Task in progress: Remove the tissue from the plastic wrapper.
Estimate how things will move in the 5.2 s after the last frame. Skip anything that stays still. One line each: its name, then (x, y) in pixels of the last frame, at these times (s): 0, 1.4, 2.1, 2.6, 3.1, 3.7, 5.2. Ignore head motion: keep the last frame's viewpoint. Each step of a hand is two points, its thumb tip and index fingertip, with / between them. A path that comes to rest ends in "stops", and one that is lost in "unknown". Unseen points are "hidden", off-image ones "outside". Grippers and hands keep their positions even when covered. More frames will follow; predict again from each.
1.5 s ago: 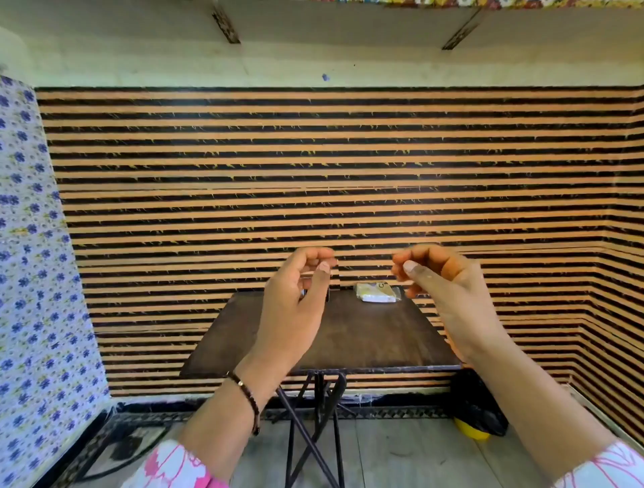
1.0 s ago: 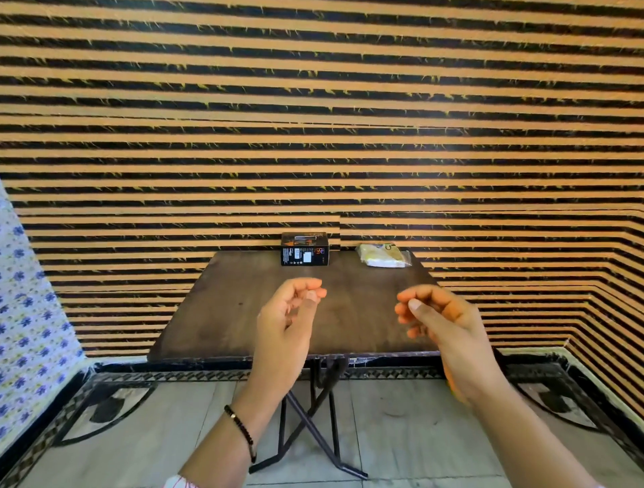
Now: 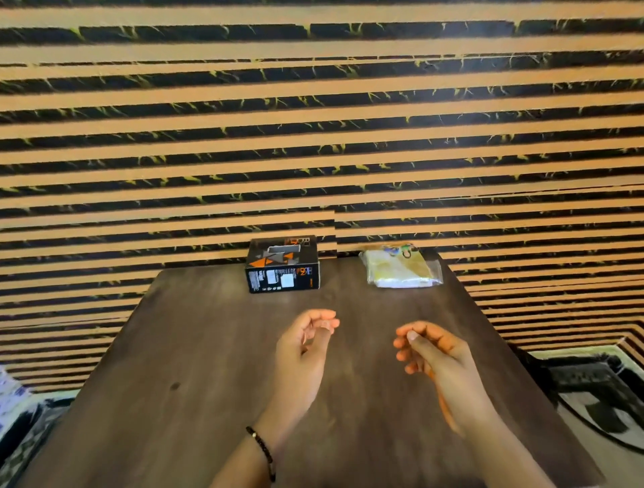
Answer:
clear and gold printed plastic wrapper: (399, 267) (397, 273) (392, 332) (386, 331) (385, 331) (394, 346) (392, 339)
stack of white tissues with orange border: (399, 270) (396, 279) (390, 339) (385, 345) (384, 345) (393, 343) (389, 335)
left hand: (325, 326)/(338, 318) (382, 289)/(373, 280) (371, 352)/(359, 329) (392, 357)/(378, 322) (394, 356)/(378, 321) (393, 355)/(379, 323) (414, 392)/(407, 390)
right hand: (410, 336)/(396, 337) (428, 297)/(430, 286) (452, 354)/(446, 338) (401, 331)/(403, 333) (396, 331)/(393, 333) (433, 377)/(434, 388) (440, 386)/(430, 381)

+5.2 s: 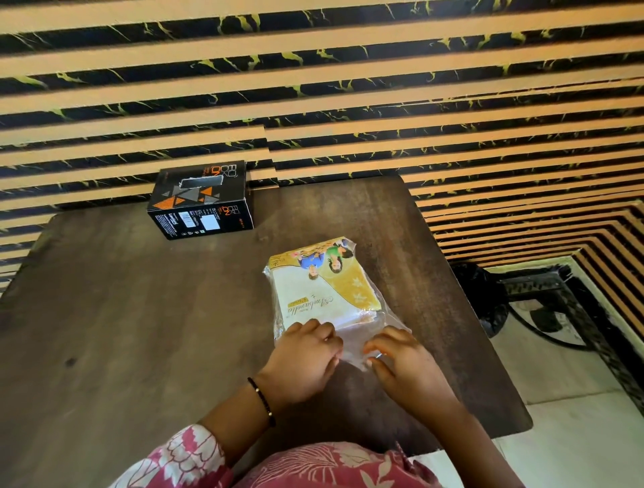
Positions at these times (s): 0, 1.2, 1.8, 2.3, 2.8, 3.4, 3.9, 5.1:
clear and gold printed plastic wrapper: (324, 298) (324, 276) (330, 275) (341, 309) (350, 321) (307, 312) (288, 306) (215, 322)
stack of white tissues with orange border: (322, 292) (322, 278) (326, 279) (335, 313) (345, 318) (382, 316) (440, 295) (413, 297)
left hand: (340, 364)/(335, 358) (360, 308)/(360, 308) (379, 312)/(375, 310) (331, 279)/(332, 278) (293, 281)/(296, 305) (325, 323)/(323, 274) (323, 341)/(308, 294) (174, 342)/(164, 315)
right hand: (370, 356)/(361, 349) (349, 326)/(338, 317) (368, 305)/(354, 303) (353, 289)/(347, 300) (358, 324)/(352, 315) (401, 324)/(389, 313) (440, 307)/(440, 295) (202, 356)/(218, 321)

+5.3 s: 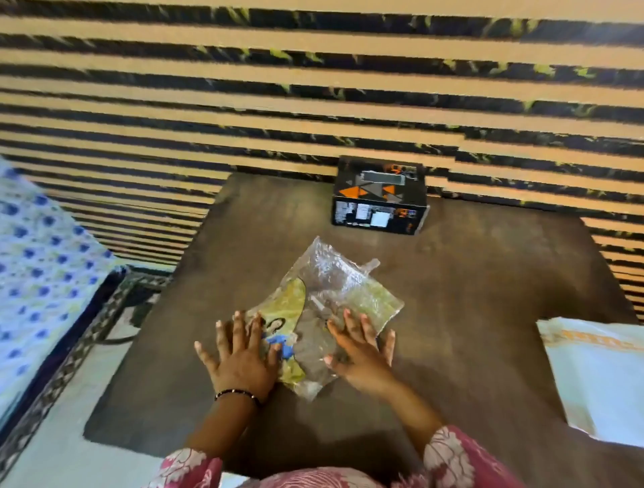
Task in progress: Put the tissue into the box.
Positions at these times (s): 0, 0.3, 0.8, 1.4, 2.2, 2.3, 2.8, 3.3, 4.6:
clear and gold printed plastic wrapper: (312, 317) (265, 334) (241, 326) (200, 322) stops
black cardboard box with orange triangles: (379, 195) (379, 195) (379, 195) (379, 195) (374, 199) (377, 203) (377, 203) (379, 258) (378, 317)
left hand: (277, 337)/(254, 310) (240, 338)/(238, 301) (205, 322)/(204, 292) (309, 244)/(296, 227) (354, 223)/(337, 203) (355, 237)/(341, 217) (365, 235)/(358, 217) (341, 286)/(320, 258) (449, 320)/(426, 275)
right hand: (324, 353)/(328, 316) (288, 339)/(260, 320) (216, 380)/(240, 330) (371, 271)/(385, 247) (409, 225)/(415, 215) (403, 240)/(409, 229) (429, 193)/(421, 200) (432, 304)/(436, 283) (453, 297)/(450, 276)

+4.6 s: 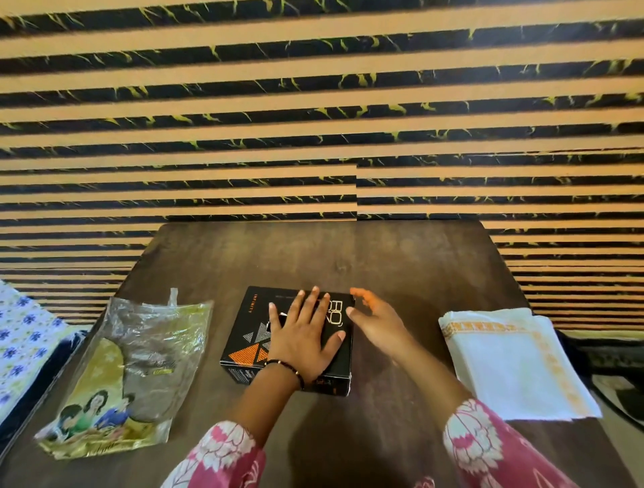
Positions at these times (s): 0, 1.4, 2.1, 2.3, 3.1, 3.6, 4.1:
left hand: (342, 329)/(326, 290) (340, 323)/(325, 288) (350, 328)/(325, 287) (356, 384)/(333, 299) (354, 387)/(334, 301) (357, 381)/(334, 300) (357, 381)/(335, 301)
right hand: (347, 307)/(348, 288) (371, 355)/(387, 322) (350, 393)/(342, 398) (351, 402)/(345, 399) (337, 317)/(339, 293) (384, 329)/(393, 296) (450, 369)/(487, 332)

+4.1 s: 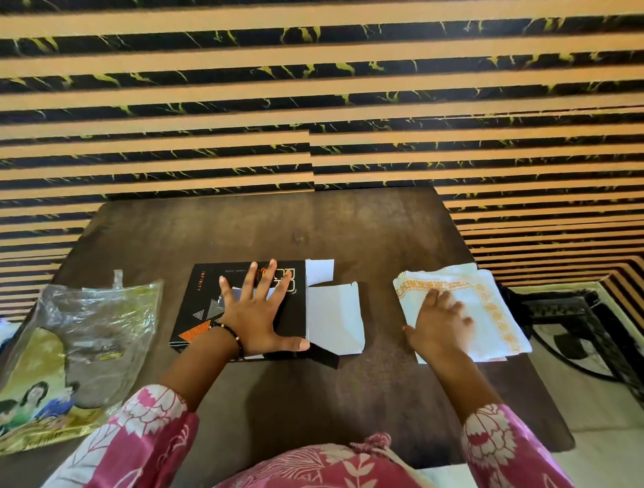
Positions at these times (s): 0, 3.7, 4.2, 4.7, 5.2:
stack of white tissues with orange border: (463, 312) (363, 302) (358, 318) (356, 306) (351, 318)
left hand: (309, 342)/(289, 269) (299, 314)/(283, 269) (317, 300)/(287, 268) (319, 322)/(286, 262) (308, 298)/(293, 267)
right hand: (403, 326)/(436, 289) (386, 307)/(382, 300) (375, 323)/(374, 301) (380, 300)/(376, 291) (376, 315)/(371, 295)

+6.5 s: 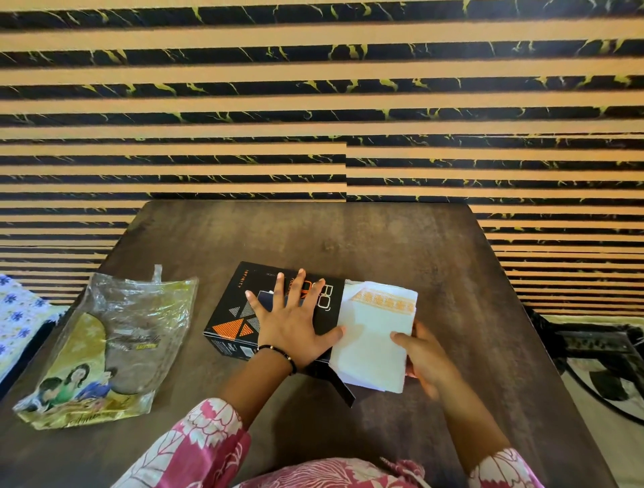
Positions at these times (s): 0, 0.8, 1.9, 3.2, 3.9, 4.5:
left hand: (343, 322)/(322, 275) (343, 320)/(320, 274) (343, 320)/(318, 275) (336, 309)/(349, 274) (356, 334)/(345, 306) (345, 338)/(349, 299)
right hand: (391, 334)/(387, 318) (382, 329)/(379, 311) (335, 321)/(330, 309) (355, 342)/(341, 309) (368, 342)/(359, 323) (387, 336)/(397, 321)

